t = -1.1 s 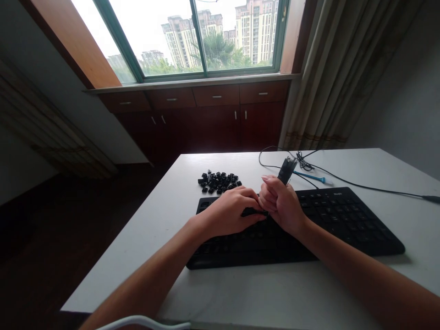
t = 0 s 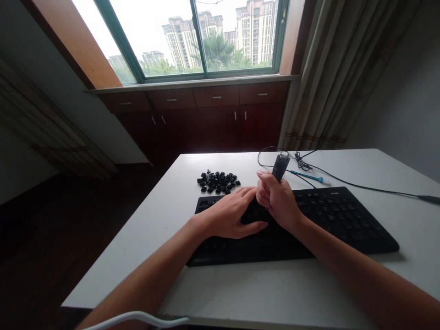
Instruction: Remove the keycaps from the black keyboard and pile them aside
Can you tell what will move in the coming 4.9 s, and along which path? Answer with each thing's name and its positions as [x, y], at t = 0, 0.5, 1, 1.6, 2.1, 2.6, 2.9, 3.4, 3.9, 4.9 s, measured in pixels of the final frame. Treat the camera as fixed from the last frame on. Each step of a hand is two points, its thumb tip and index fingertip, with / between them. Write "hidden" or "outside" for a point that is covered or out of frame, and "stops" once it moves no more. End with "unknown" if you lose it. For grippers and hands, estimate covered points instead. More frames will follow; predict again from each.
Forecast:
black keycap puller: [276, 178] [273, 186] [279, 185] [290, 180] [293, 176] [288, 177] [279, 180] [285, 175] [285, 176] [274, 182]
black keyboard: [289, 225] [289, 225] [289, 225] [289, 225] [289, 225] [289, 225] [289, 225] [289, 224] [290, 219] [290, 217]
black keycap: hidden hidden hidden hidden [242, 192] [225, 179] hidden hidden hidden hidden
left hand: [266, 227]/[268, 200] [275, 226]/[268, 200] [277, 224]/[264, 204] [262, 239]/[267, 208] [245, 196]/[248, 192] [228, 179]/[231, 176] [257, 243]/[263, 202] [259, 270]/[268, 197] [254, 257]/[265, 193] [260, 230]/[263, 213]
right hand: [258, 172]/[273, 191] [252, 183]/[267, 202] [258, 180]/[272, 201] [270, 173]/[284, 191] [273, 170]/[288, 187] [267, 170]/[283, 188] [259, 176]/[278, 194] [266, 171]/[282, 188] [265, 171]/[282, 189] [258, 174]/[262, 198]

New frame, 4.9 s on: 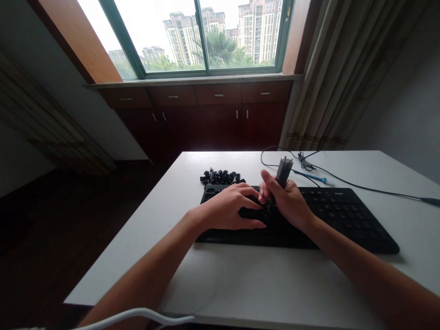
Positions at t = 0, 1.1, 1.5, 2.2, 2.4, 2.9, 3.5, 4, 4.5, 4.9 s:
black keycap puller: [280, 182] [258, 185] [279, 189] [302, 176] [301, 177] [297, 176] [291, 172] [284, 178] [280, 184] [280, 190]
left hand: [264, 230]/[267, 213] [267, 231]/[269, 190] [292, 236]/[272, 185] [266, 230]/[267, 209] [260, 226]/[260, 215] [233, 178]/[236, 177] [272, 231]/[268, 221] [268, 226]/[268, 222] [266, 225]/[266, 222] [278, 252]/[277, 192]
right hand: [264, 173]/[267, 198] [243, 183]/[261, 203] [259, 181]/[270, 205] [282, 166]/[294, 188] [279, 166]/[293, 187] [275, 167]/[289, 188] [274, 161]/[280, 183] [266, 171]/[282, 190] [261, 178]/[275, 201] [260, 186]/[271, 208]

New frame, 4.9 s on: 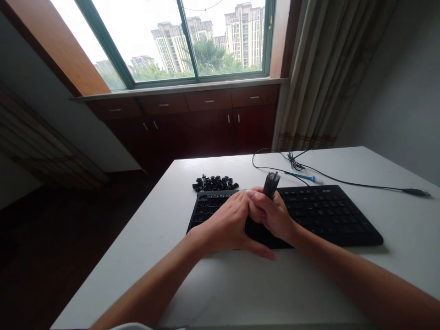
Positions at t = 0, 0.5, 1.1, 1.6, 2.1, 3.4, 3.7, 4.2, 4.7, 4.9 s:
black keycap puller: [268, 192] [271, 189] [280, 196] [292, 180] [290, 178] [280, 176] [276, 178] [266, 179] [276, 182] [277, 183]
left hand: [271, 253]/[268, 194] [279, 245]/[252, 176] [284, 250]/[265, 186] [259, 233]/[256, 222] [238, 192]/[238, 191] [258, 212]/[264, 212] [257, 210]/[262, 209] [267, 217]/[254, 191] [290, 226]/[264, 177] [290, 227]/[265, 178]
right hand: [249, 190]/[262, 210] [252, 189]/[269, 209] [257, 191]/[269, 214] [270, 173]/[285, 193] [267, 174]/[281, 194] [261, 168]/[272, 187] [258, 172]/[268, 190] [249, 177]/[262, 194] [255, 178]/[266, 200] [256, 176]/[266, 200]

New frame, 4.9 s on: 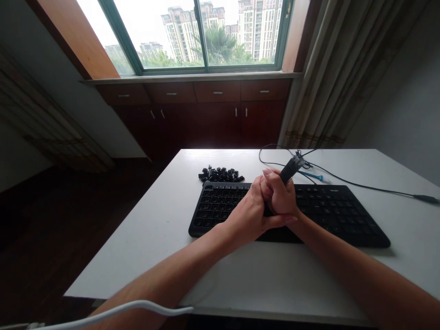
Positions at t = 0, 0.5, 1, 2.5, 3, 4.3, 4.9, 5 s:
black keycap puller: [285, 177] [298, 174] [300, 170] [290, 168] [278, 162] [276, 172] [291, 168] [296, 169]
left hand: [294, 222]/[272, 172] [266, 225]/[267, 202] [232, 173]/[234, 170] [263, 203]/[273, 201] [261, 201]/[271, 200] [290, 210]/[264, 167] [283, 214]/[267, 172] [276, 214]/[268, 184]
right hand: [264, 169]/[272, 193] [277, 165]/[287, 184] [280, 163]/[292, 183] [273, 160]/[284, 177] [261, 158]/[275, 175] [261, 164]/[269, 184] [273, 160]/[280, 181] [278, 159]/[287, 180]

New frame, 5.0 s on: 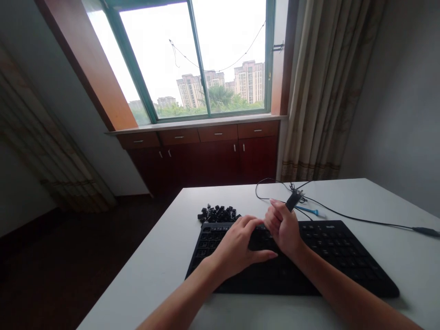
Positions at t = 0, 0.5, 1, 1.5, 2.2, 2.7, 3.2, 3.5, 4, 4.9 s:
black keycap puller: [288, 208] [291, 205] [288, 204] [286, 197] [278, 202] [275, 205] [278, 209] [278, 212] [271, 213] [263, 222]
left hand: [276, 258]/[266, 223] [256, 233]/[263, 233] [231, 212]/[232, 212] [256, 232]/[260, 230] [265, 256]/[266, 254] [265, 255]/[266, 256] [264, 256]/[266, 258] [264, 256]/[266, 257] [265, 256]/[267, 257] [286, 255]/[271, 219]
right hand: [271, 198]/[282, 219] [273, 198]/[285, 217] [270, 199]/[283, 218] [272, 190]/[279, 208] [264, 197]/[270, 203] [262, 199]/[264, 207] [264, 201]/[276, 220] [264, 203]/[272, 225] [256, 209]/[266, 233] [247, 219]/[257, 235]

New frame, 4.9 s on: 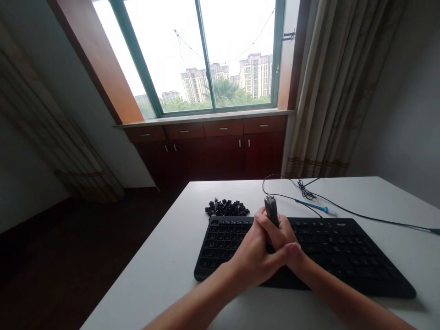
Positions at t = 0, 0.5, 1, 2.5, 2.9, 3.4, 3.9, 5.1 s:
black keycap puller: [272, 217] [283, 221] [285, 219] [298, 200] [292, 201] [290, 202] [283, 203] [285, 213]
left hand: [297, 250]/[281, 214] [302, 261]/[277, 215] [303, 263]/[280, 215] [241, 209]/[247, 208] [272, 238]/[277, 236] [278, 241]/[282, 241] [277, 241]/[282, 244] [300, 244]/[280, 207]
right hand: [257, 213]/[266, 230] [264, 212]/[276, 232] [266, 212]/[279, 234] [279, 193]/[291, 215] [276, 196]/[287, 216] [272, 197]/[283, 219] [267, 198]/[277, 223] [272, 203]/[278, 223]

